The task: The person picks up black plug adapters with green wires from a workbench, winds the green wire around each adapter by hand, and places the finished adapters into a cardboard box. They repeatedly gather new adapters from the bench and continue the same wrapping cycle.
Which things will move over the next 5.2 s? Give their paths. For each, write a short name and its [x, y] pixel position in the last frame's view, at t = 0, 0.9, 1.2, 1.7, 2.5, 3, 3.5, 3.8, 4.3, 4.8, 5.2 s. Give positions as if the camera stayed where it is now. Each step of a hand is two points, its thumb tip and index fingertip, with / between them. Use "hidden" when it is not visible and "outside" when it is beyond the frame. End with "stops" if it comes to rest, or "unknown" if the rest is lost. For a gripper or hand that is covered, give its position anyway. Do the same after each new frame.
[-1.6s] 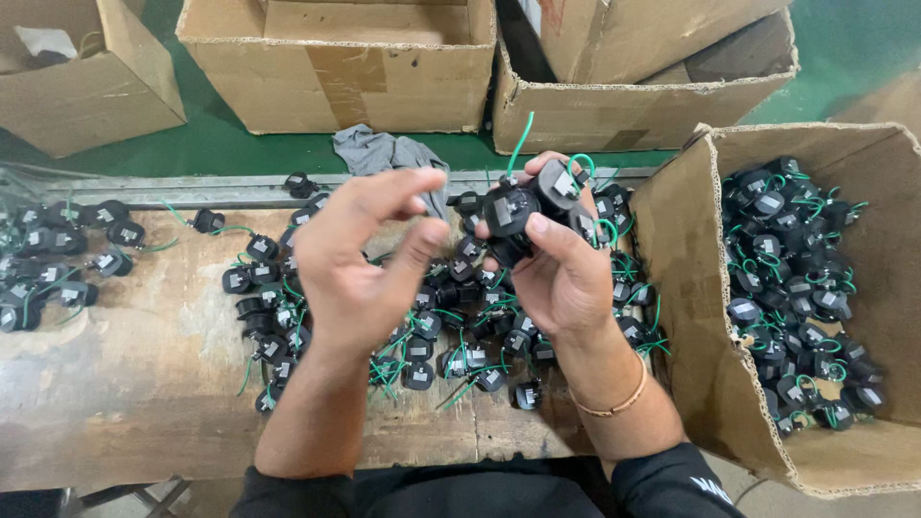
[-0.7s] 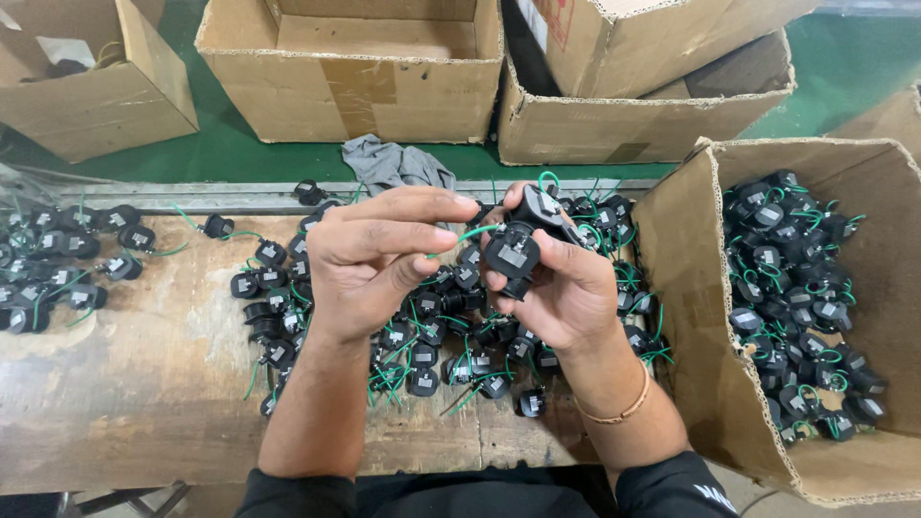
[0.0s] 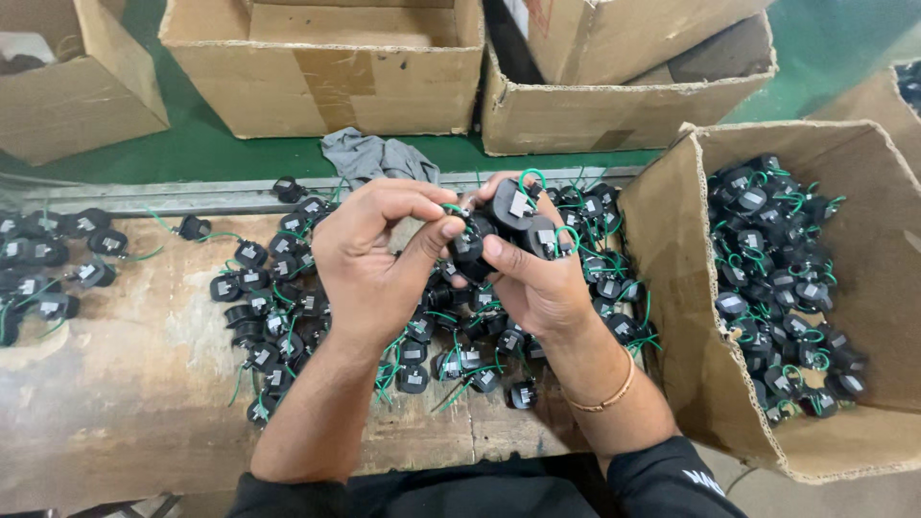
bunch of black adapters with green wires: [507, 227] [774, 151] hidden hidden hidden hidden hidden hidden hidden hidden hidden
black adapter with green wire: hidden hidden hidden hidden [510, 267] [540, 237] [613, 229] [635, 215] hidden hidden hidden
black adapter with green wire: hidden hidden hidden hidden hidden hidden hidden hidden [492, 259] [532, 239] [558, 252]
left hand: [458, 218]/[437, 219] [460, 230]/[452, 195] [469, 262]/[471, 211] [480, 260]/[469, 237] [506, 244]/[505, 240] [523, 276]/[517, 241] [500, 239]/[475, 235] [487, 279]/[484, 271] [465, 240]/[491, 234] [502, 254]/[507, 233] [501, 262]/[485, 260]
right hand: [490, 244]/[491, 192] [822, 147]/[853, 151] [877, 176]/outside [830, 209]/[915, 171] [516, 300]/[516, 173] [523, 274]/[543, 152] [571, 239]/[595, 157] [602, 221]/[602, 163] [516, 300]/[505, 202] [509, 273]/[529, 214] [529, 269]/[560, 224]

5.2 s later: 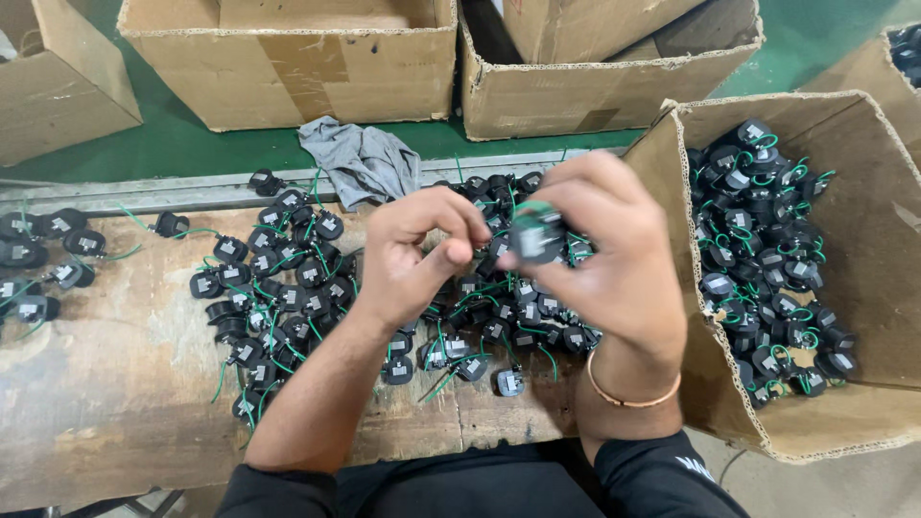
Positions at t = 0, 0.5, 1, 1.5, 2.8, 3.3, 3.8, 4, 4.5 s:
black adapter with green wire: hidden hidden hidden hidden [633, 176] [611, 187] hidden hidden hidden
black adapter with green wire: [537, 237] [647, 198] hidden hidden hidden hidden hidden hidden hidden
black adapter with green wire: hidden hidden [481, 274] [504, 226] [681, 200] [660, 212] [499, 279] [516, 268] [510, 280]
black adapter with green wire: hidden hidden hidden hidden hidden [438, 242] [458, 271] [472, 267] [470, 270]
left hand: [481, 250]/[467, 248] [466, 235]/[482, 223] [471, 238]/[470, 234] [497, 251]/[474, 229] [432, 249]/[416, 225] [438, 227]/[445, 218] [458, 239]/[446, 234] [463, 256]/[455, 238] [483, 255]/[435, 253]
right hand: [509, 255]/[537, 209] [599, 189]/[604, 149] [501, 304]/[490, 208] [498, 251]/[492, 196] [610, 198]/[659, 185] [580, 208]/[633, 201] [451, 312]/[440, 248] [465, 302]/[458, 238] [466, 288]/[464, 238]

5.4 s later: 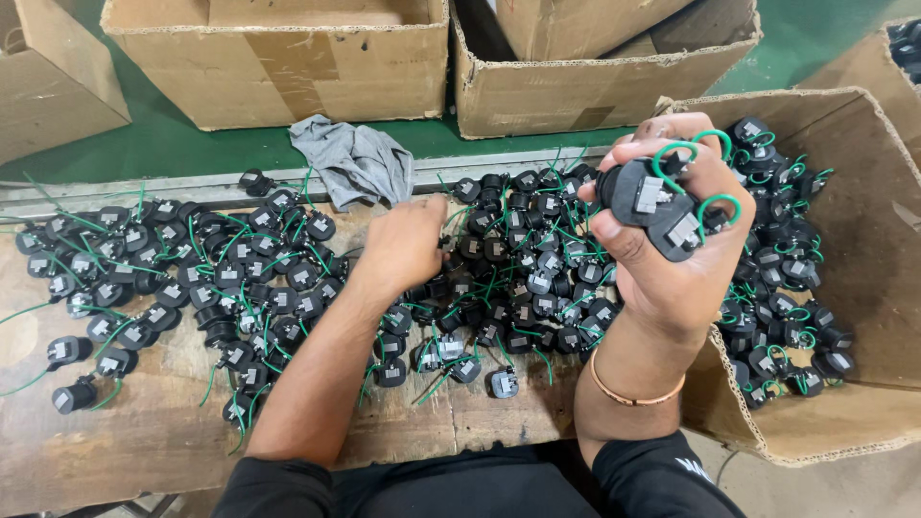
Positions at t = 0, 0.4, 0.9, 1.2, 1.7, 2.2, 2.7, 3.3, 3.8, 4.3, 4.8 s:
black adapter with green wire: [609, 187] [613, 183] [651, 159] [574, 166] hidden hidden hidden hidden hidden hidden hidden
black adapter with green wire: [676, 230] [695, 219] [613, 229] [571, 234] [509, 241] [514, 268] [688, 185] [593, 195] [527, 201] [478, 242] [523, 231]
black adapter with green wire: [640, 194] [669, 180] [736, 136] [637, 132] [466, 206] [478, 231] [683, 134] [694, 128] [512, 170] [456, 200] [526, 175]
black adapter with green wire: hidden hidden [420, 199] [421, 258] [430, 258] [433, 265] [614, 157] [655, 138] [468, 182] [415, 222] [471, 183]
black adapter with green wire: hidden hidden hidden hidden hidden hidden hidden [418, 210] [412, 247] [388, 263] [432, 216]
left hand: [442, 252]/[431, 219] [416, 262]/[417, 244] [414, 189]/[421, 181] [383, 244]/[365, 220] [387, 220]/[362, 202] [432, 239]/[401, 221] [467, 202]/[452, 158] [419, 178]/[435, 164] [386, 220]/[378, 229] [348, 208]/[325, 195] [423, 226]/[399, 214]
right hand: [592, 218]/[626, 161] [628, 214]/[645, 157] [732, 168]/[736, 131] [632, 154]/[630, 93] [463, 273]/[444, 186] [454, 284]/[462, 215] [618, 189]/[658, 117] [702, 136]/[701, 101] [490, 207]/[500, 148] [429, 263]/[436, 180] [455, 232]/[509, 151]

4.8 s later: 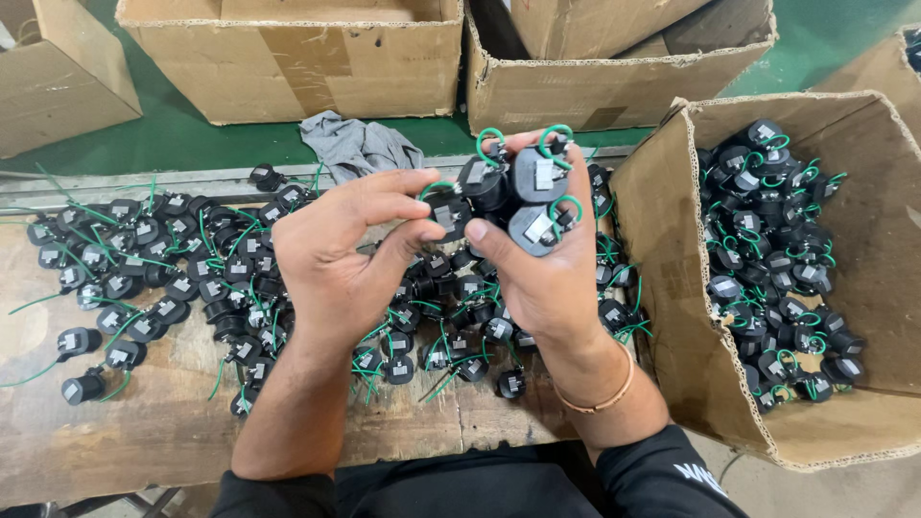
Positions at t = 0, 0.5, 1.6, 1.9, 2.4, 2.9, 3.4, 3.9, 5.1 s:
black adapter with green wire: [535, 230] [533, 236] [833, 174] [837, 168] hidden hidden hidden hidden hidden
black adapter with green wire: [540, 174] [534, 183] [813, 145] hidden hidden hidden hidden hidden hidden
black adapter with green wire: [445, 214] [444, 234] hidden hidden hidden hidden hidden hidden hidden
black adapter with green wire: hidden hidden hidden hidden hidden [469, 271] [502, 222] [536, 230] [601, 195]
left hand: [435, 224]/[411, 211] [439, 228]/[392, 207] [479, 267]/[459, 240] [477, 269]/[461, 252] [473, 227]/[477, 211] [465, 241]/[468, 236] [480, 242]/[473, 210] [474, 226]/[450, 218] [465, 256]/[470, 238]
right hand: [467, 231]/[523, 150] [466, 243]/[510, 154] [897, 145]/[857, 101] [919, 174]/[777, 119] outside/[894, 89] [482, 297]/[469, 172] [495, 241]/[493, 190] [488, 240]/[527, 197] [539, 198]/[571, 148]

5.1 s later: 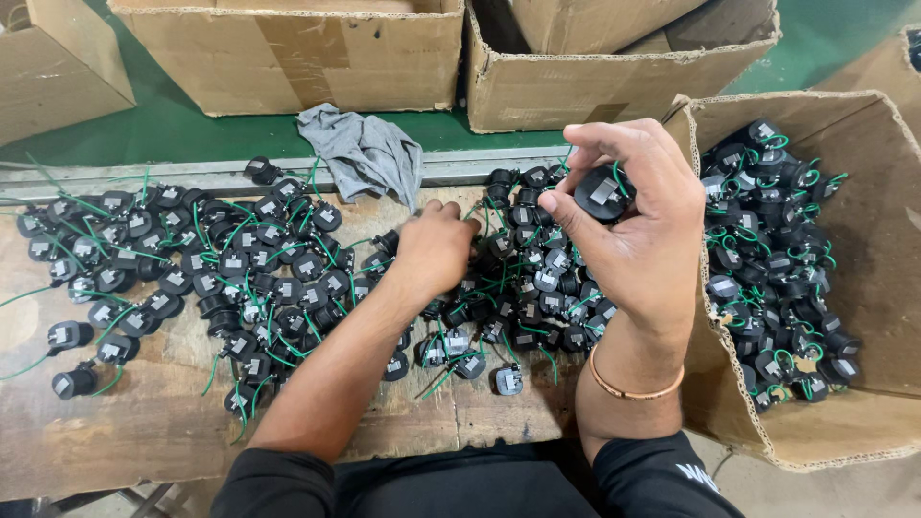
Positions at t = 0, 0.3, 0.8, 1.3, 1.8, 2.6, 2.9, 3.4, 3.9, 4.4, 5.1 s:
black adapter with green wire: [602, 193] [604, 192] [543, 219] hidden hidden hidden hidden hidden hidden hidden [634, 199]
black adapter with green wire: hidden hidden [496, 215] [479, 262] [490, 230] [543, 225] [613, 179] [574, 200] [541, 197] [509, 195] [688, 162]
black adapter with green wire: hidden hidden hidden hidden hidden hidden hidden [474, 239] [474, 263] [469, 246] [691, 217]
left hand: [463, 252]/[468, 235] [457, 234]/[454, 222] [507, 244]/[507, 213] [481, 244]/[470, 228] [492, 236]/[459, 226] [497, 238]/[477, 198] [480, 262]/[487, 224] [467, 226]/[470, 211] [458, 228]/[453, 224] [473, 222]/[443, 215] [358, 227]/[370, 221]
right hand: [539, 195]/[572, 145] [541, 194]/[574, 149] [509, 232]/[493, 147] [469, 289]/[467, 230] [478, 243]/[481, 201] [513, 237]/[534, 200] [571, 197]/[628, 116] [511, 247]/[526, 163] [467, 287]/[461, 226] [466, 250]/[471, 204] [636, 228]/[704, 184]

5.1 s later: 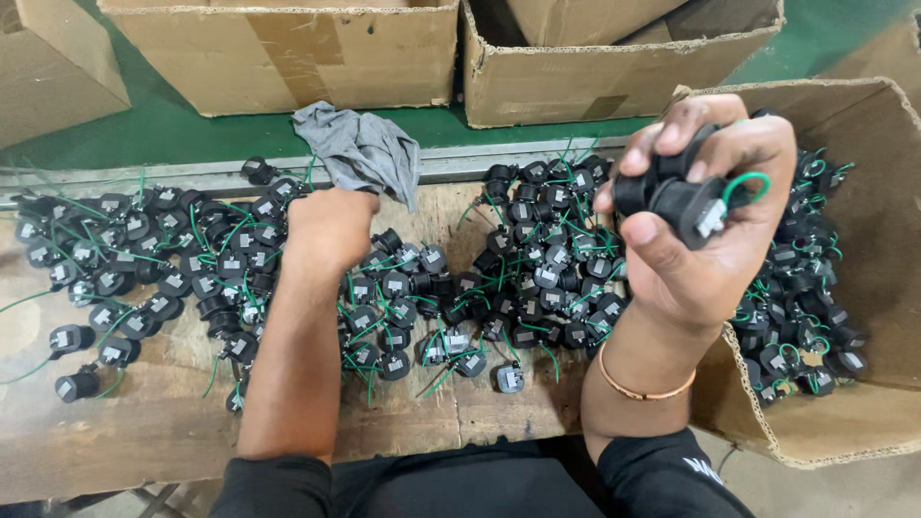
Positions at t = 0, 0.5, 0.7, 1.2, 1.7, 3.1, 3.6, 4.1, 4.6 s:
black adapter with green wire: [633, 194] [703, 180] [667, 179] hidden hidden hidden hidden hidden hidden
black adapter with green wire: [688, 155] [763, 157] [725, 154] hidden hidden hidden hidden hidden hidden
black adapter with green wire: [692, 211] [796, 209] [752, 208] [473, 292] [520, 252] hidden hidden hidden hidden
black adapter with green wire: hidden hidden [420, 247] [429, 283] [474, 239] hidden hidden hidden hidden
black adapter with green wire: hidden hidden hidden hidden hidden hidden [494, 257] [492, 261] [485, 279]
left hand: [357, 225]/[370, 218] [379, 235]/[385, 233] [405, 229]/[417, 224] [422, 227]/[419, 234] [462, 248]/[444, 227] [490, 236]/[499, 213] [483, 232]/[480, 224] [460, 243]/[454, 227] [508, 286]/[458, 253]
right hand: [636, 224]/[705, 177] [752, 201]/[789, 180] [697, 194]/[743, 176] [424, 329]/[411, 255] [461, 273]/[469, 204] [881, 113]/[845, 69] [532, 281]/[540, 137] [487, 307]/[484, 156] [485, 301]/[478, 186]

